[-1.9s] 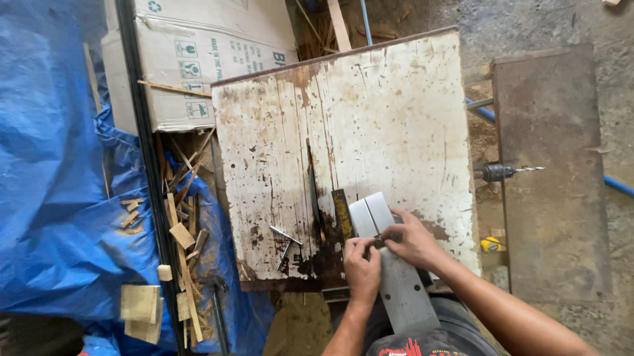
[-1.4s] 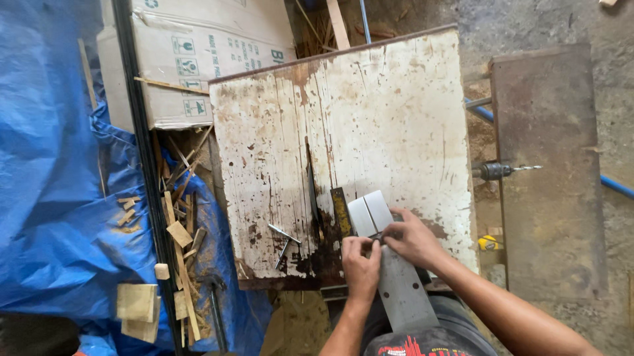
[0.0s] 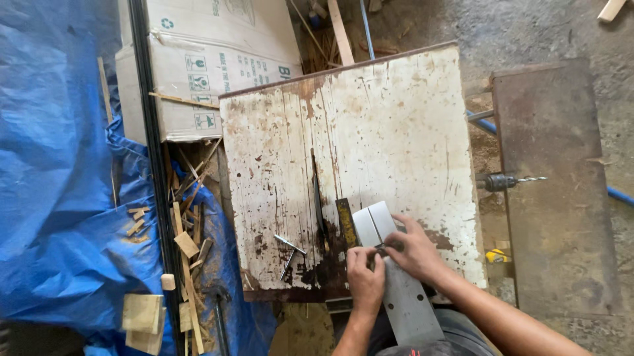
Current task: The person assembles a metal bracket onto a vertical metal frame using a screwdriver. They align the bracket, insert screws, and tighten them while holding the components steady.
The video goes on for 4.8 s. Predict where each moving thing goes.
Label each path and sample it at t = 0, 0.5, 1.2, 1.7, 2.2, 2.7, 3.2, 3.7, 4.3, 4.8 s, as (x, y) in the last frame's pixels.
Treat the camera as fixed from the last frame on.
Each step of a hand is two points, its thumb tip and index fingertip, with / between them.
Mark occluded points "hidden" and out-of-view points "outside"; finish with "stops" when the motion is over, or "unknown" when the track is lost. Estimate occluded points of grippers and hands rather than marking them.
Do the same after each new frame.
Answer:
left hand: (378, 252)/(377, 249) (370, 253)/(366, 250) (372, 255)/(371, 252) (372, 255)/(370, 250) (371, 253)/(367, 253) (370, 254)/(365, 251) (370, 252)/(367, 252) (370, 252)/(368, 250) (321, 278)/(319, 274) (300, 255)/(290, 251)
right hand: (386, 247)/(388, 241) (379, 251)/(376, 247) (379, 255)/(381, 250) (379, 255)/(381, 250) (377, 254)/(380, 248) (380, 253)/(379, 250) (382, 252)/(381, 249) (380, 252)/(380, 249) (403, 244)/(406, 229) (413, 239)/(408, 226)

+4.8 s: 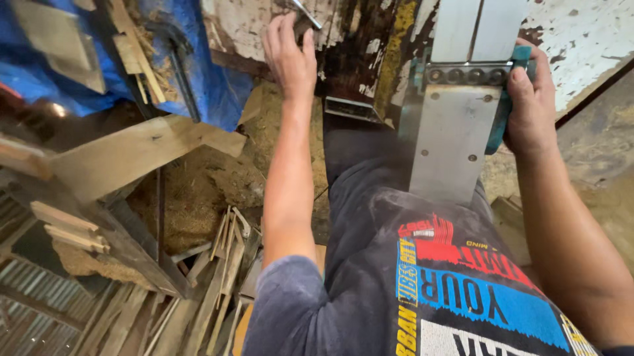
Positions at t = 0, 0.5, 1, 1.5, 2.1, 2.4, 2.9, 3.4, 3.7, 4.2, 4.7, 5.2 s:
silver T-handle socket wrench: (302, 13) (302, 13) (302, 13) (302, 13) (302, 13) (302, 13) (302, 13) (302, 13) (310, 13) (380, 72) (491, 87) (490, 87)
teal electric planer with silver base plate: (463, 101) (455, 90) (451, 96) (451, 98) (450, 97) (449, 98) (448, 95) (445, 93) (448, 92) (454, 94) stops
left hand: (311, 34)/(297, 19) (410, 72)/(407, 54) (409, 71)/(412, 56) (413, 72)/(417, 60) (411, 72)/(415, 60) (411, 73)/(415, 61) (410, 71)/(413, 59) (336, 35)/(326, 17) (303, 27)/(290, 8) (364, 73)/(366, 83) (475, 103)/(467, 104) (479, 97)/(474, 110)
right hand: (516, 76)/(514, 49) (522, 67)/(530, 48) (510, 88)/(514, 83) (507, 87)/(508, 84) (504, 86)/(507, 83) (502, 87)/(508, 80) (496, 79)/(523, 61) (490, 70)/(497, 44) (492, 71)/(499, 41) (497, 71)/(506, 41) stops

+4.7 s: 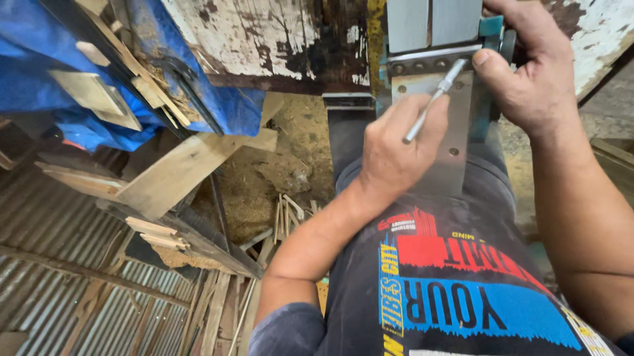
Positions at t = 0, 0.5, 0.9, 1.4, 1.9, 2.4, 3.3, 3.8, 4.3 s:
silver T-handle socket wrench: (435, 100) (440, 95) (428, 77) (437, 95) (442, 94) (351, 56) (341, 48) stops
teal electric planer with silver base plate: (435, 89) (432, 89) (432, 87) (431, 90) (428, 88) (425, 85) (416, 79) (416, 77) (415, 74)
left hand: (444, 102)/(437, 102) (449, 93)/(455, 103) (453, 116)/(440, 111) (435, 98)/(439, 110) (439, 94)/(449, 101) (370, 61)/(365, 52) stops
right hand: (477, 54)/(487, 6) (473, 54)/(483, 4) (475, 58)/(487, 3) (474, 62)/(487, 2) (471, 59)/(484, 2) (475, 57)/(491, 27) (484, 60)/(481, 49) (481, 59)/(478, 49) (467, 56)/(469, 40)

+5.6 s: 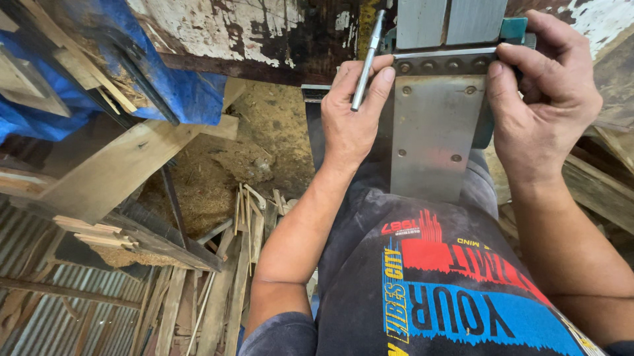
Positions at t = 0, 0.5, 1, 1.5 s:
silver T-handle socket wrench: (369, 60) (448, 115) (488, 112) (474, 64)
teal electric planer with silver base plate: (440, 90) (445, 99) (458, 98) (481, 90)
left hand: (390, 74)/(386, 59) (458, 116)/(445, 134) (505, 113)/(483, 126) (496, 112)/(482, 103)
right hand: (497, 71)/(501, 56) (498, 76)/(509, 60) (505, 76)/(518, 59) (527, 69)/(542, 49)

